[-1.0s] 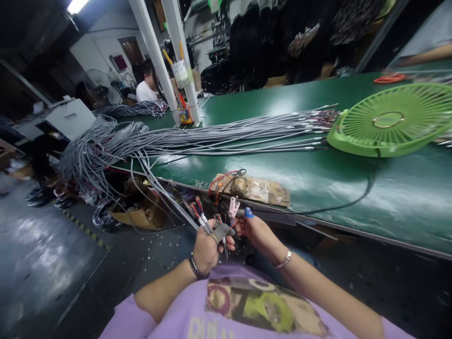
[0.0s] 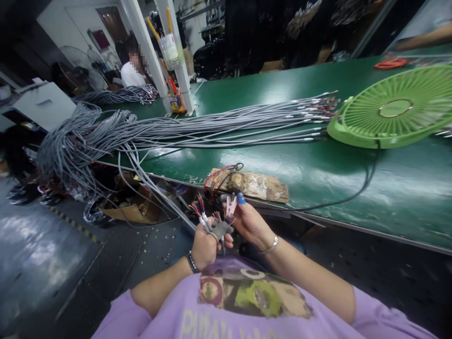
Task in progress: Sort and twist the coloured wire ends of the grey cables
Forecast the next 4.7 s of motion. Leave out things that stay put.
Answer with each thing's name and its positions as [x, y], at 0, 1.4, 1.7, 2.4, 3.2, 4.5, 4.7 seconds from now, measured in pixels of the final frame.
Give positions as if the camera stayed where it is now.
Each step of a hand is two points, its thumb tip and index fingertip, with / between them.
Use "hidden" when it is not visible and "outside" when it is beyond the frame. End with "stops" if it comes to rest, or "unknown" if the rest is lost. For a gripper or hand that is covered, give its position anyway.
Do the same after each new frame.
bunch of grey cables with coloured wire ends: [202, 221] [201, 220] [202, 221] [209, 231] [203, 228] [207, 216] [203, 220]
left hand: [229, 220]/[224, 230] [228, 218]/[223, 229] [229, 220]/[223, 230] [234, 236]/[227, 242] [230, 230]/[222, 238] [237, 227]/[228, 234] [232, 229]/[225, 237]

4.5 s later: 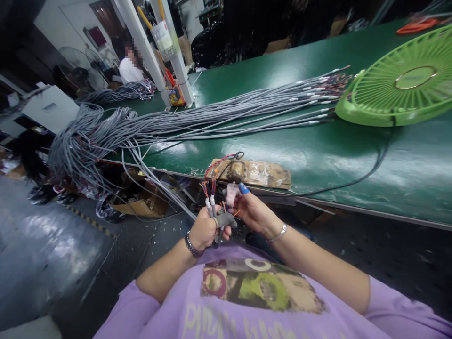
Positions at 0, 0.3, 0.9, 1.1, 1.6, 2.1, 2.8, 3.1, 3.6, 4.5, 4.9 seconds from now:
bunch of grey cables with coloured wire ends: [209, 206] [205, 210] [206, 204] [207, 205] [202, 212] [207, 211] [216, 217] [222, 226] [219, 241] [225, 227] [221, 228]
left hand: [238, 215]/[230, 222] [234, 218]/[228, 226] [234, 209]/[228, 217] [236, 211]/[229, 219] [229, 212]/[224, 221] [231, 206]/[228, 214] [236, 223]/[232, 216] [241, 236]/[237, 227] [225, 245]/[224, 239] [238, 231]/[237, 218] [240, 231]/[230, 228]

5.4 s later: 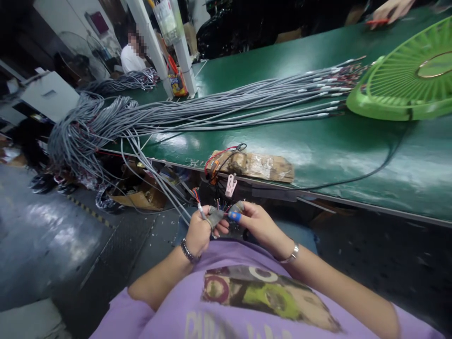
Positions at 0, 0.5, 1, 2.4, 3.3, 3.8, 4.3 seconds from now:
bunch of grey cables with coloured wire ends: [202, 213] [205, 212] [200, 211] [196, 208] [204, 201] [203, 206] [204, 205]
right hand: [227, 214]/[233, 217] [220, 209]/[225, 211] [221, 206]/[227, 210] [236, 184]/[233, 196] [238, 175]/[225, 190] [235, 180]/[227, 194] [237, 179]/[223, 191]

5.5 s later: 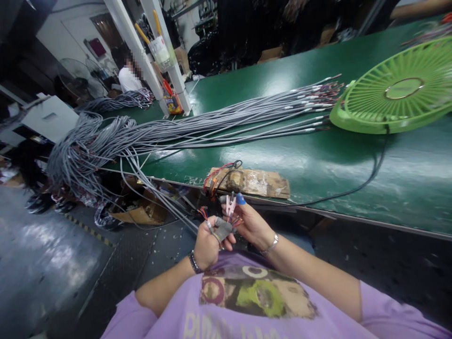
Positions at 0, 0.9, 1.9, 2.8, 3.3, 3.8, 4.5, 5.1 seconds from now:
bunch of grey cables with coloured wire ends: [208, 223] [206, 227] [216, 238] [211, 229] [201, 227] stops
left hand: [232, 222]/[228, 230] [227, 222]/[225, 230] [241, 238]/[230, 240] [232, 228]/[227, 236] [223, 221]/[220, 230] [228, 227]/[223, 234] [227, 228]/[223, 236] [225, 224]/[221, 232]
right hand: [233, 193]/[227, 203] [237, 196]/[231, 209] [225, 229]/[230, 233] [227, 224]/[232, 228] [227, 226]/[234, 230] [224, 223]/[228, 223] [227, 215]/[230, 219] [226, 225]/[233, 229]

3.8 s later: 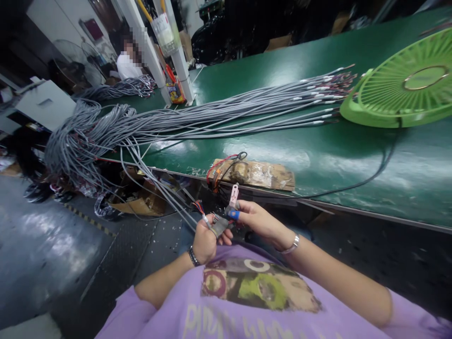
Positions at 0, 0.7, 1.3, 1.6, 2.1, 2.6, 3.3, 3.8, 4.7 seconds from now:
bunch of grey cables with coloured wire ends: [205, 219] [204, 220] [203, 219] [201, 218] [199, 218] [202, 220] [208, 224] [205, 222] [207, 210]
left hand: [229, 218]/[224, 225] [229, 219]/[224, 227] [226, 215]/[221, 223] [222, 213]/[219, 220] [221, 213]/[219, 221] [225, 217]/[224, 224] [230, 223]/[225, 231] [228, 220]/[222, 229] [234, 212]/[227, 220]
right hand: [226, 214]/[229, 215] [229, 207]/[231, 211] [227, 216]/[233, 221] [227, 219]/[234, 222] [226, 225]/[233, 225] [227, 226]/[235, 227] [233, 221]/[235, 223] [236, 206]/[238, 211] [238, 185]/[227, 195]

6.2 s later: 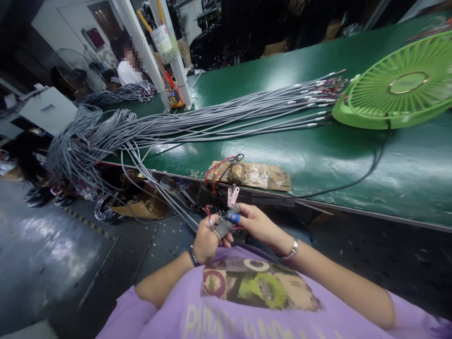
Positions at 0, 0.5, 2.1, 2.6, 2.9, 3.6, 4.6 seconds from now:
bunch of grey cables with coloured wire ends: [210, 222] [207, 215] [209, 215] [214, 224] [204, 221] [208, 213] [213, 219]
left hand: [233, 220]/[226, 231] [232, 214]/[227, 223] [230, 211]/[225, 221] [235, 222]/[226, 229] [226, 216]/[223, 224] [232, 211]/[225, 220] [236, 220]/[227, 226]
right hand: [225, 216]/[230, 218] [238, 189]/[230, 202] unknown

